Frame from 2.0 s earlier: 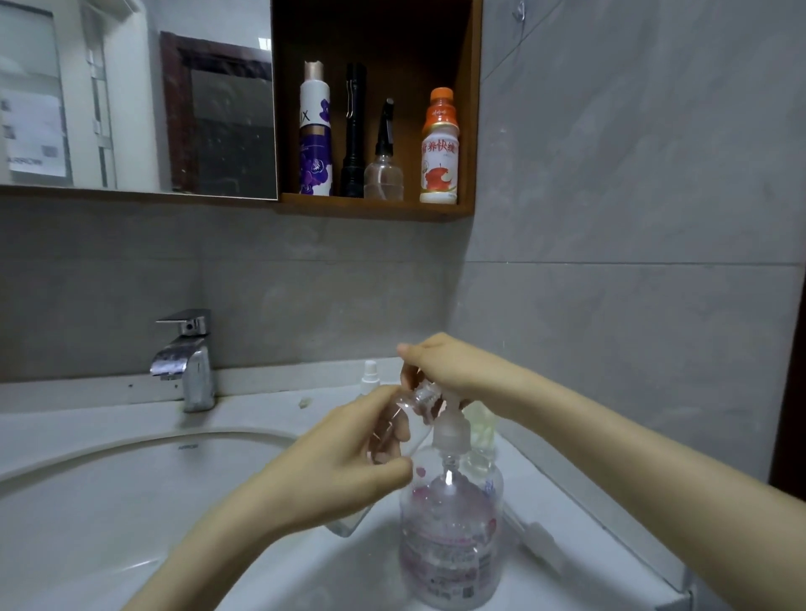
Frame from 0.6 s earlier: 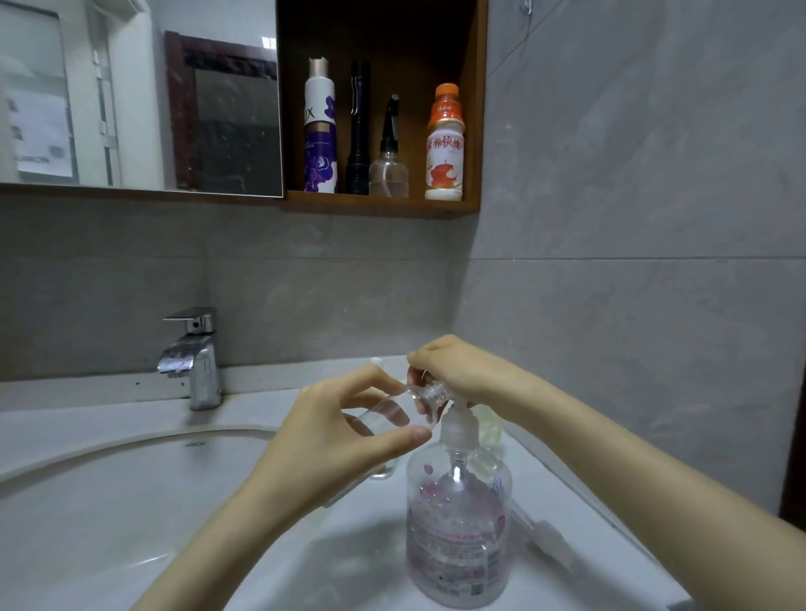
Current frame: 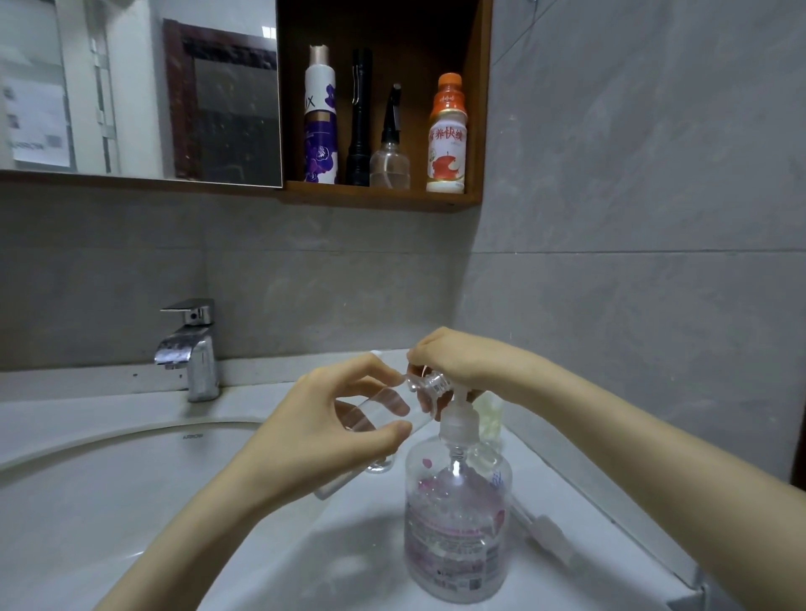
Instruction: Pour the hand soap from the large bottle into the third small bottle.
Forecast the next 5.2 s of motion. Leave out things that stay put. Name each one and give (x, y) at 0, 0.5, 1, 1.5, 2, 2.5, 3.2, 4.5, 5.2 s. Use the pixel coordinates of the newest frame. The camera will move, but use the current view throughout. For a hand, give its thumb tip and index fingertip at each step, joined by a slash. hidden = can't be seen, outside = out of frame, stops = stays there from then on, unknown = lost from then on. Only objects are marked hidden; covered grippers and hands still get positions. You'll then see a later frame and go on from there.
right hand: (418, 366)/(414, 392) (423, 378)/(417, 401) (415, 356)/(414, 382) (412, 362)/(410, 387) (419, 353)/(415, 380) (408, 341)/(410, 372) (408, 358)/(408, 388) (417, 369)/(406, 385) (387, 337)/(391, 374)

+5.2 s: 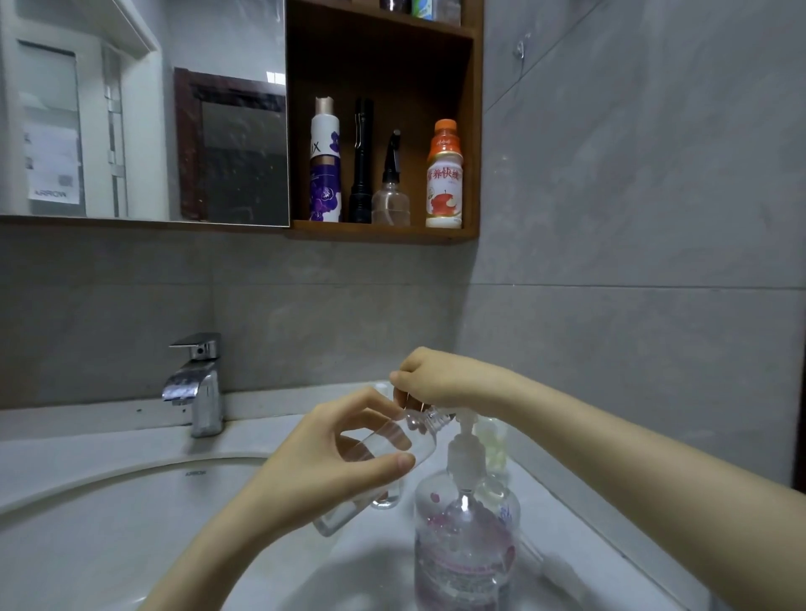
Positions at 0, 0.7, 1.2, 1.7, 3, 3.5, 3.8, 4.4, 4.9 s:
small clear plastic bottle: (379, 469) (387, 481) (379, 466) (382, 469) (383, 437) (390, 442) stops
left hand: (421, 468)/(414, 422) (427, 480)/(416, 439) (419, 463)/(409, 421) (421, 469)/(408, 427) (418, 470)/(422, 396) (422, 477)/(420, 401) (422, 480)/(420, 403) stops
right hand: (393, 371)/(398, 408) (405, 375)/(406, 411) (433, 374)/(426, 395) (414, 471)/(439, 399) (428, 462)/(446, 410) (431, 466)/(446, 415) (432, 464)/(449, 410) (432, 457)/(453, 415) (459, 430)/(454, 421)

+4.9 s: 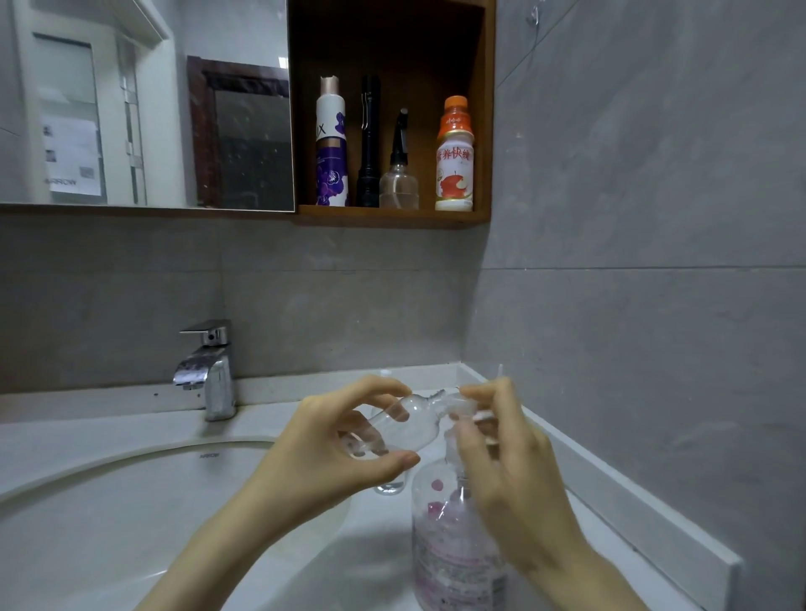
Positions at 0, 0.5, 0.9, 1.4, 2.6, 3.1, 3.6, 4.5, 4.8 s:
small clear plastic bottle: (387, 432) (384, 433) (380, 432) (388, 453) (385, 457) (385, 449) stops
right hand: (456, 416)/(453, 407) (396, 336)/(411, 386) (400, 347)/(414, 385) (406, 350)/(418, 388) (402, 367)/(418, 401) (399, 351)/(414, 392) (400, 357)/(414, 393) (403, 360)/(414, 385) (403, 366)/(416, 390)

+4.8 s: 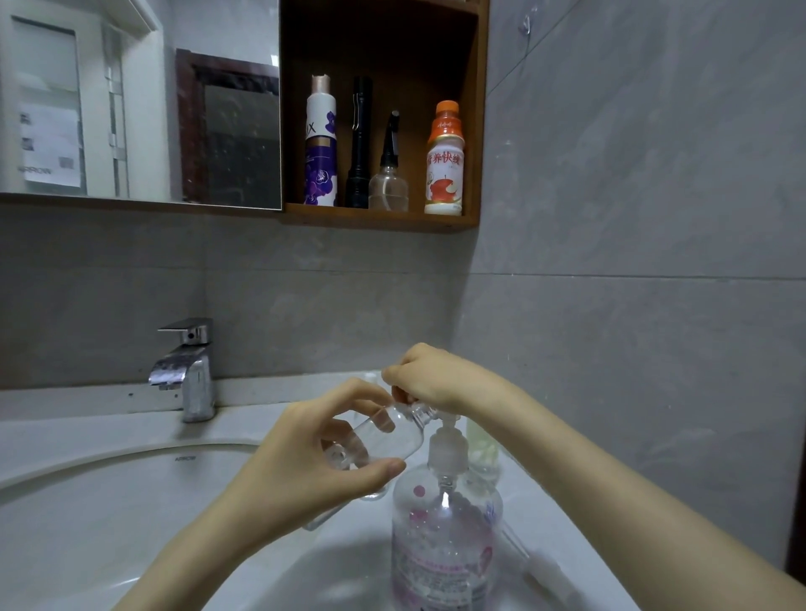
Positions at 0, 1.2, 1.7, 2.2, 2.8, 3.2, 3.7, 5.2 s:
right hand: (389, 372)/(402, 397) (386, 375)/(403, 396) (387, 377)/(402, 404) (388, 374)/(399, 396) (386, 394)/(404, 410) (385, 372)/(402, 398) (383, 368)/(402, 397) (386, 384)/(402, 409)

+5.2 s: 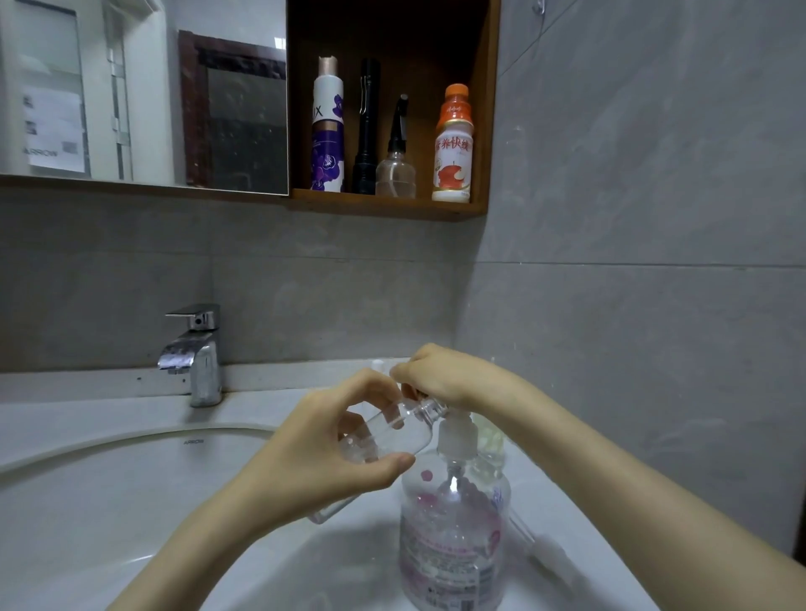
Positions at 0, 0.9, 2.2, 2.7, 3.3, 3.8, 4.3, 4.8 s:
small clear plastic bottle: (375, 456) (370, 456) (375, 466) (375, 457) (377, 445) (380, 418) (381, 410) (378, 440)
left hand: (415, 463)/(408, 408) (412, 459)/(404, 409) (416, 468)/(406, 415) (418, 461)/(408, 408) (417, 455)/(415, 391) (417, 452)/(430, 363) (424, 450)/(408, 392) (398, 492)/(406, 395)
right hand: (394, 371)/(410, 396) (386, 358)/(411, 387) (406, 362)/(406, 389) (399, 355)/(409, 387) (391, 337)/(405, 381) (405, 304)/(404, 361) (370, 318)/(384, 385) (362, 329)/(385, 399)

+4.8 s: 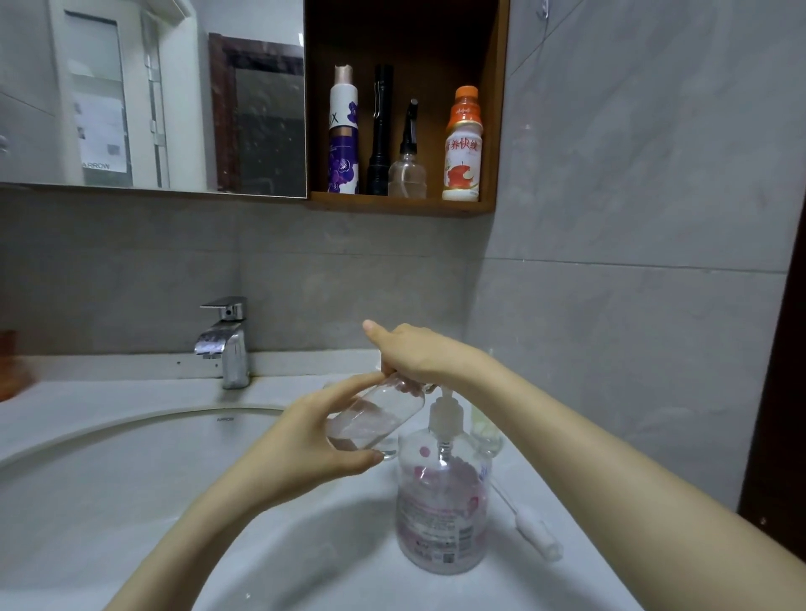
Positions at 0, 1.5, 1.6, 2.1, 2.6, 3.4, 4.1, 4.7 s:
left hand: (390, 458)/(399, 378) (389, 450)/(389, 388) (388, 449)/(390, 397) (381, 446)/(395, 396) (392, 460)/(389, 401) (385, 453)/(379, 390) (384, 458)/(382, 396) (380, 450)/(372, 395)
right hand: (365, 320)/(385, 382) (408, 431)/(435, 364) (411, 421)/(431, 372) (420, 418)/(435, 369) (421, 420)/(436, 373) (420, 413)/(434, 376) (426, 425)/(433, 372) (420, 410)/(430, 374)

